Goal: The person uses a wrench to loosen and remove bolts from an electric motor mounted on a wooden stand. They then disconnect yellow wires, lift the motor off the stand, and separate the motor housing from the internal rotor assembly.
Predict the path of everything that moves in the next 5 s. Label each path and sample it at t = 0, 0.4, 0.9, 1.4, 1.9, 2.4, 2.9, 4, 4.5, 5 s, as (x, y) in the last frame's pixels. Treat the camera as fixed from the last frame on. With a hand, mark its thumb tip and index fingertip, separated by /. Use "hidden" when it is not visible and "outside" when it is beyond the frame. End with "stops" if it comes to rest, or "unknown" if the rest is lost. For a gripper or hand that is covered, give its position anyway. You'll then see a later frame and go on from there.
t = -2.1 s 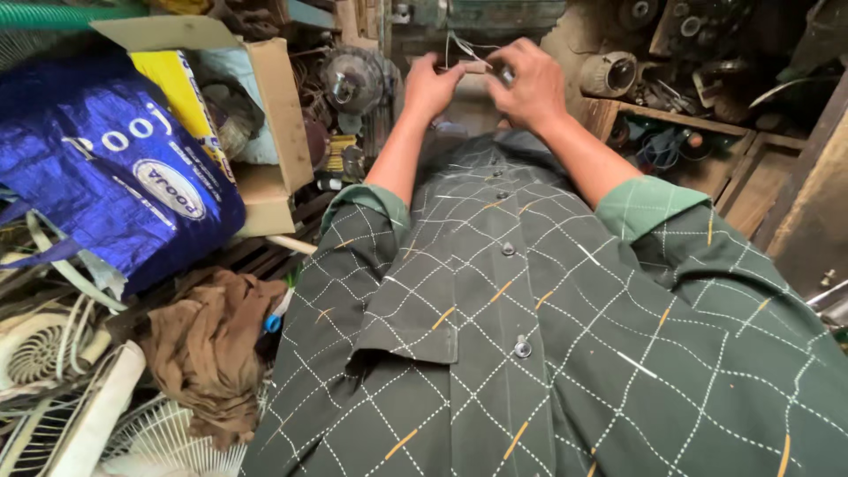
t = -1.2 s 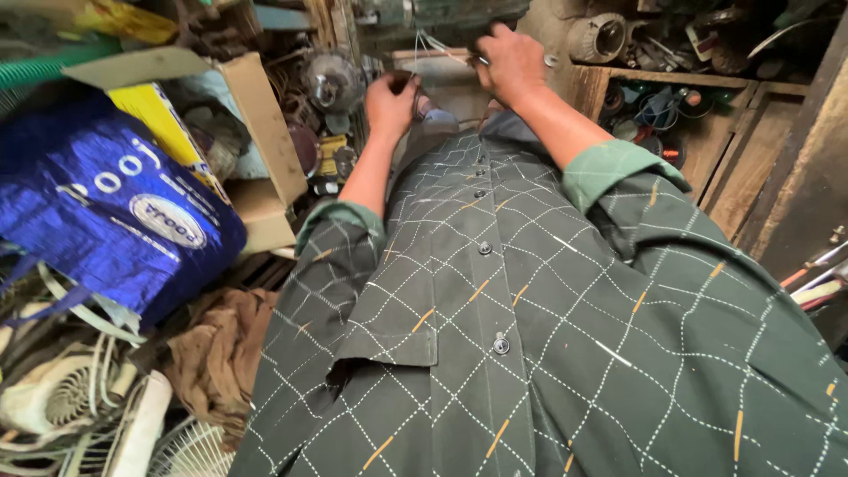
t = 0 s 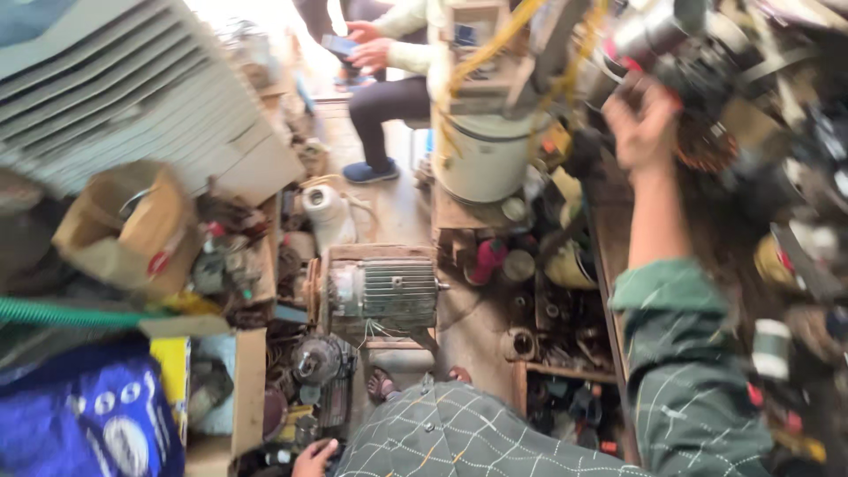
yellow wire with plug: (510, 37) (523, 9) (483, 34) (458, 287) (510, 327) (522, 380) outside outside outside outside
left hand: (340, 429)/(341, 428) (303, 453)/(322, 437) (286, 411)/(314, 386) (374, 189)/(440, 187) (527, 311)/(531, 320) (474, 366)/(477, 364) (423, 387)/(438, 393) (347, 342)/(351, 341) (373, 340)/(375, 343) (387, 354)/(389, 344)
right hand: (611, 107)/(620, 105) (586, 17)/outside (520, 59)/(519, 55) (503, 360)/(501, 348) outside/(470, 456) (530, 414)/(522, 399) outside outside outside outside

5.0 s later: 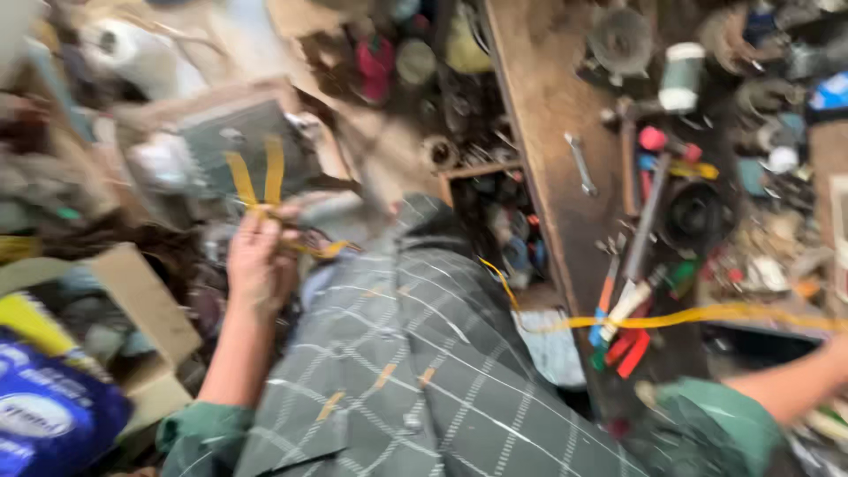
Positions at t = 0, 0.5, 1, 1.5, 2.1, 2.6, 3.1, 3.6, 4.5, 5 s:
yellow wire with plug: (556, 322) (487, 287) (304, 218) (324, 230) (330, 236) (337, 242) (334, 247) (328, 250) (307, 223) (307, 225)
left hand: (265, 225)/(266, 212) (260, 228)/(264, 216) (241, 230)/(245, 212) (265, 265)/(264, 260) (270, 247)/(270, 243) (259, 245)/(259, 242) (257, 247)/(257, 245) (256, 246)/(257, 244) (262, 232)/(263, 226) (258, 244)/(259, 237)
right hand: (830, 300)/(841, 306) (459, 160)/(464, 152) (321, 174)/(321, 172) (329, 216)/(331, 213) (307, 211)/(311, 207) (319, 206)/(324, 203) (312, 200)/(316, 198) (303, 217)/(307, 212) stops

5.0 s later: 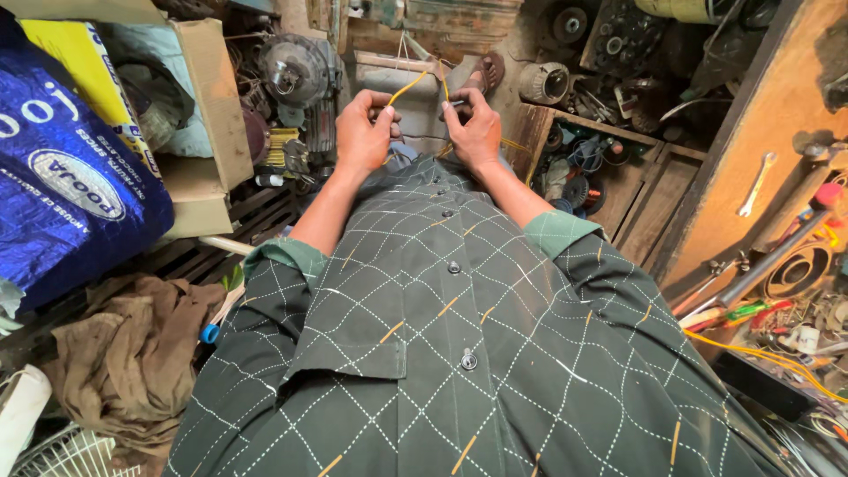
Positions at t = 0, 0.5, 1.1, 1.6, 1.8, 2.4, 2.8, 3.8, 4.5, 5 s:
yellow wire with plug: (448, 113) (453, 117) (498, 126) (490, 121) (490, 118) (484, 120) (485, 125) (494, 121) stops
left hand: (390, 109)/(391, 101) (394, 107)/(395, 98) (388, 113)/(390, 110) (382, 115)/(383, 109) (383, 115)/(385, 109) (367, 123)/(365, 119) (368, 126)/(367, 121) (363, 126)/(362, 122) (384, 141)/(381, 135) (383, 115)/(384, 113)
right hand: (446, 105)/(454, 99) (449, 108)/(456, 101) (538, 52)/(545, 47) (530, 34)/(535, 28) (533, 29)/(537, 25) stops

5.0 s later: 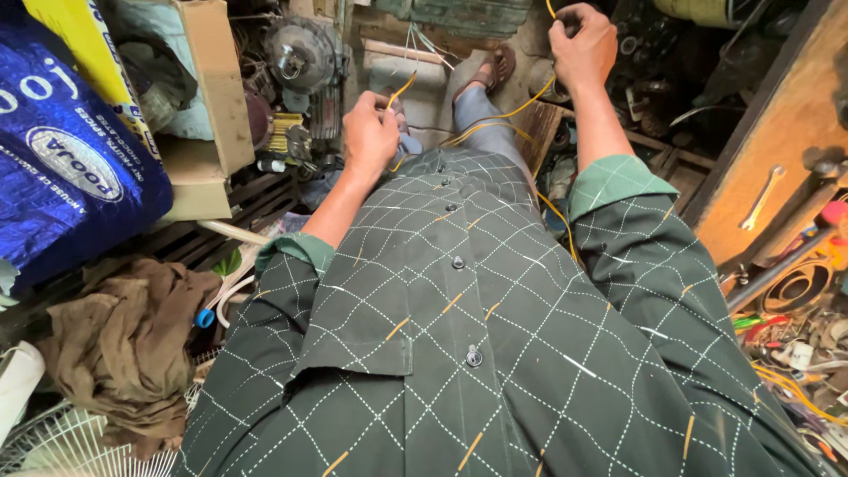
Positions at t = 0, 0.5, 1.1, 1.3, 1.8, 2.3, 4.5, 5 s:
yellow wire with plug: (501, 119) (511, 113) (522, 100) (521, 93) (513, 129) (615, 348) outside hidden
left hand: (390, 107)/(391, 105) (397, 106)/(392, 100) (397, 97)/(397, 95) (394, 93)/(391, 89) (427, 97)/(434, 90) (533, 105)/(532, 116) outside outside
right hand: (555, 15)/(559, 12) (552, 13)/(558, 2) (550, 12)/(558, 1) (558, 8)/outside (531, 123)/(529, 112) (640, 241)/(643, 240) unknown

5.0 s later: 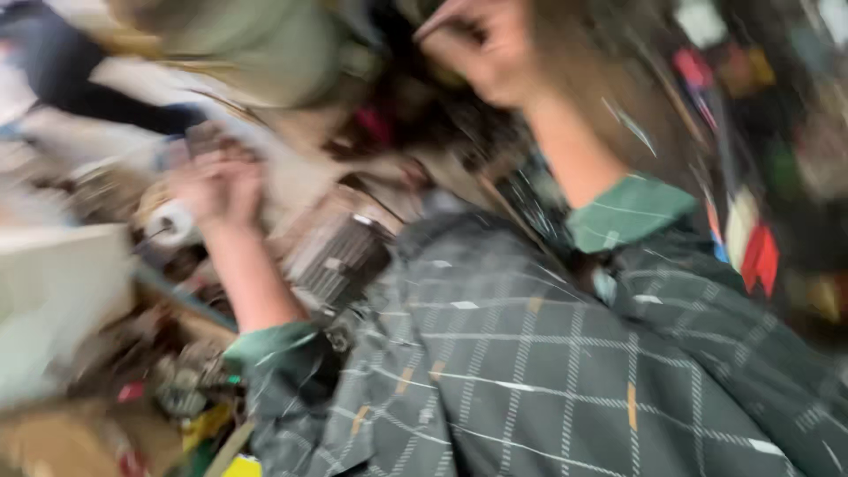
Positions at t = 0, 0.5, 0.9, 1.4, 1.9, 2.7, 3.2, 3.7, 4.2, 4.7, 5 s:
silver wrench: (633, 129) (633, 129) (621, 112) (626, 73) (288, 237) (256, 234) (276, 256) (270, 254) hidden hidden hidden
finned electric motor: (339, 262) (339, 262) (339, 262) (333, 254) (350, 233) (349, 232) (351, 237) (345, 234) (345, 250) (356, 246) (357, 243)
left hand: (168, 145)/(199, 138) (238, 257)/(263, 258) (268, 306)/(286, 300) (291, 328)/(284, 319) (307, 267)/(299, 258) (308, 272)/(302, 262) (318, 259)/(307, 262) (320, 256)/(305, 253) (294, 273)/(269, 275) (301, 279)/(277, 278) (299, 279)/(273, 278)
right hand: (442, 45)/(441, 41) (581, 249)/(586, 242) (629, 112)/(639, 98) (616, 77)/(622, 77) (299, 222)/(300, 222) (266, 235)/(266, 221) (233, 228)/(264, 219) (211, 230)/(244, 225) (260, 251)/(267, 241) (285, 258)/(292, 246) (274, 265)/(275, 250)

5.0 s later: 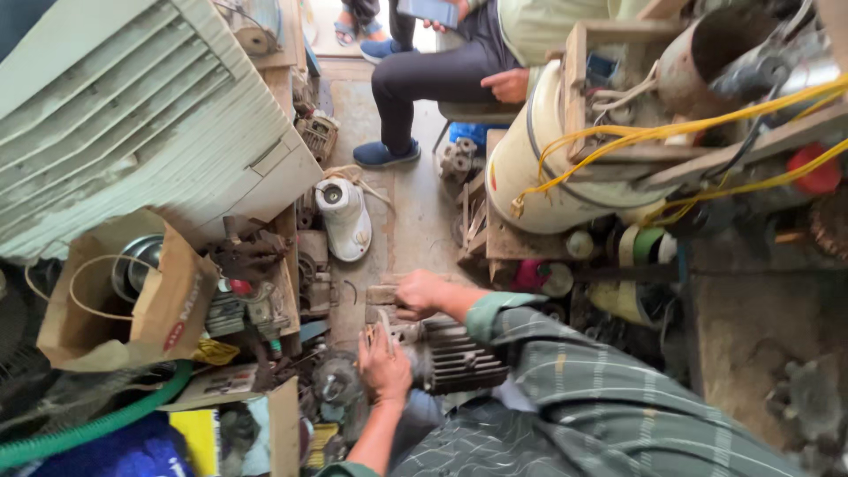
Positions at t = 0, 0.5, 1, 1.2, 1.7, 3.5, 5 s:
silver wrench: hidden (419, 310) (420, 290) (437, 303) (464, 323) hidden (449, 318)
left hand: (395, 342)/(379, 321) (395, 334)/(379, 314) (407, 319)/(389, 299) (411, 323)/(393, 301) (409, 324)/(393, 302) (406, 329)/(397, 315) (409, 328)/(409, 334)
right hand: (394, 315)/(403, 305) (392, 281)/(403, 289) (400, 248)/(410, 270) (432, 283)/(434, 279) (451, 318)/(458, 312) (445, 287)/(442, 282) (448, 312)/(445, 302)

